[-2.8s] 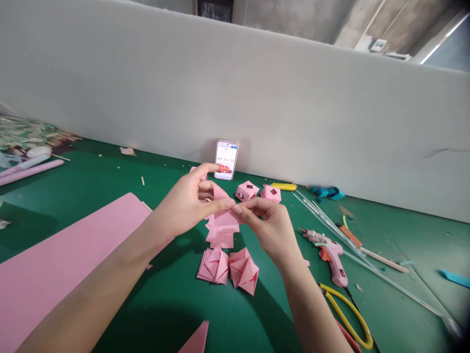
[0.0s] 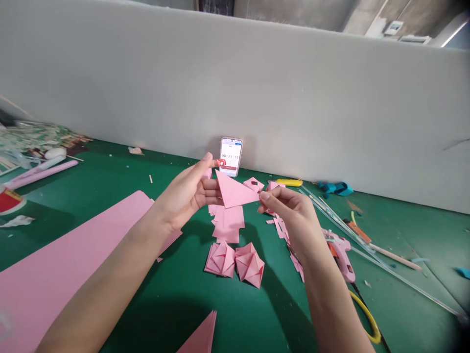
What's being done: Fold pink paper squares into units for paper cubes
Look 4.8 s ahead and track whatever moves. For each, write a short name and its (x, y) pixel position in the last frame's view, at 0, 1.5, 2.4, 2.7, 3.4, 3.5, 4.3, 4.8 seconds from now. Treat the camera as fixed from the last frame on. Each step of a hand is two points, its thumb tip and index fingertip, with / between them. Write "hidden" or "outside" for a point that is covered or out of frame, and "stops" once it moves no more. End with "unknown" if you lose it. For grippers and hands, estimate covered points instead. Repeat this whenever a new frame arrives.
pink paper square being folded: (234, 192) (234, 174) (224, 186) (229, 193) (237, 197) (233, 198) (229, 206) (229, 208)
right hand: (260, 192)/(262, 204) (260, 194)/(256, 202) (238, 204)/(238, 202) (252, 193)/(250, 196) (245, 201)/(250, 175) (244, 201)/(242, 187) (238, 203)/(236, 208) (236, 205)/(232, 207)

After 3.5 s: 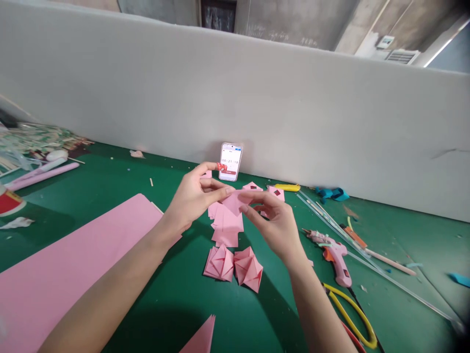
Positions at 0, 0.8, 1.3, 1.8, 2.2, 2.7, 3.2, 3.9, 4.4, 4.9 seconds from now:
pink paper square being folded: (233, 202) (229, 209) (228, 212) (230, 213) (231, 209) stops
left hand: (235, 188)/(225, 170) (224, 197)/(221, 192) (227, 203)/(224, 197) (229, 208)/(226, 197) (230, 210)/(224, 193) (229, 208)/(227, 198) (229, 208)/(228, 201) (227, 210)/(225, 196) (232, 213)/(228, 200) (232, 215)/(229, 200)
right hand: (243, 205)/(242, 192) (238, 207)/(236, 212) (235, 209)/(231, 211) (230, 218)/(231, 210) (239, 206)/(241, 212) (240, 205)/(242, 210) (235, 209)/(237, 209) (241, 207)/(238, 212) (233, 212)/(237, 218) (232, 216)/(241, 221)

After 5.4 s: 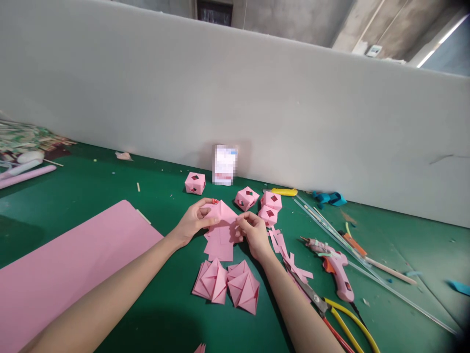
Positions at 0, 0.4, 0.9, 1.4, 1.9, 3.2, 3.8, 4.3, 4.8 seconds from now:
pink paper square being folded: (222, 213) (222, 211) (224, 217) (232, 214) (228, 207) (226, 219) stops
left hand: (221, 219)/(217, 205) (221, 216)/(217, 203) (224, 222)/(222, 208) (221, 216)/(213, 203) (217, 206)/(215, 202) (221, 220)/(221, 203) (221, 215)/(219, 204) (227, 225)/(226, 207) (227, 225)/(224, 205)
right hand: (237, 217)/(239, 220) (232, 219)/(233, 219) (227, 222)/(234, 226) (238, 220)/(241, 220) (234, 215)/(232, 218) (232, 216)/(231, 221) (228, 231)/(229, 220) (228, 218)/(232, 223) (226, 222)/(232, 227)

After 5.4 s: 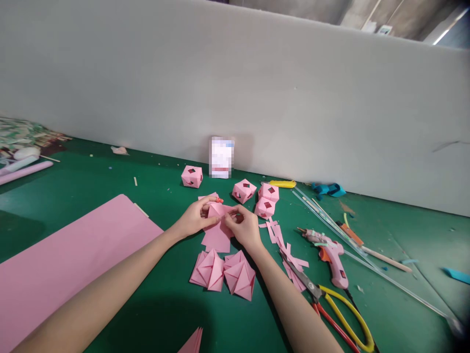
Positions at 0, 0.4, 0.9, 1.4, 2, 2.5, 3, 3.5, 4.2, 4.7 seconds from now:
left hand: (222, 219)/(222, 203) (222, 219)/(222, 203) (222, 217)/(221, 199) (217, 217)/(217, 202) (217, 203)/(218, 201) (219, 206)/(219, 202) (220, 207)/(220, 202) (221, 211)/(218, 198) (217, 204)/(213, 194) (219, 208)/(213, 194)
right hand: (226, 215)/(228, 217) (236, 204)/(238, 208) (222, 213)/(226, 221) (235, 207)/(239, 214) (227, 209)/(230, 217) (226, 211)/(225, 209) (227, 209)/(229, 201) (230, 206)/(228, 205) (237, 201)/(226, 203) (230, 206)/(226, 205)

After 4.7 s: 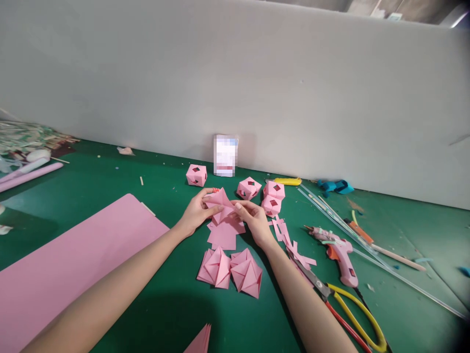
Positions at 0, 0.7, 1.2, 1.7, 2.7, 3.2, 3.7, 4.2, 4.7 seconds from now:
right hand: (236, 204)/(231, 203) (227, 212)/(225, 212) (233, 205)/(229, 209) (228, 210)/(230, 212) (229, 212)/(226, 204) (227, 213)/(230, 207) (228, 211)/(228, 211) (227, 211)/(230, 213) (230, 207)/(230, 211)

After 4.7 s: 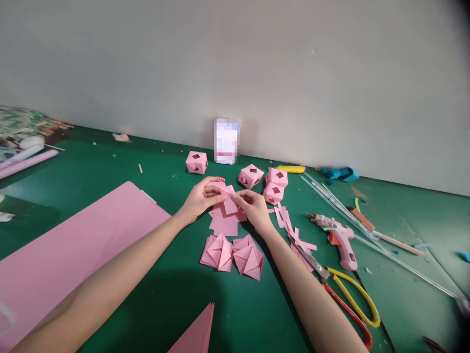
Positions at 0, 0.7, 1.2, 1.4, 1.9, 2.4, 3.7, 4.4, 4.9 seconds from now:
pink paper square being folded: (228, 198) (225, 202) (225, 202) (224, 202) (224, 202) (225, 204) (222, 208) stops
right hand: (232, 194)/(232, 198) (229, 196)/(231, 202) (228, 197)/(231, 203) (228, 198)/(230, 203) (228, 197)/(232, 204) (228, 197)/(235, 207) (225, 202)/(233, 213) stops

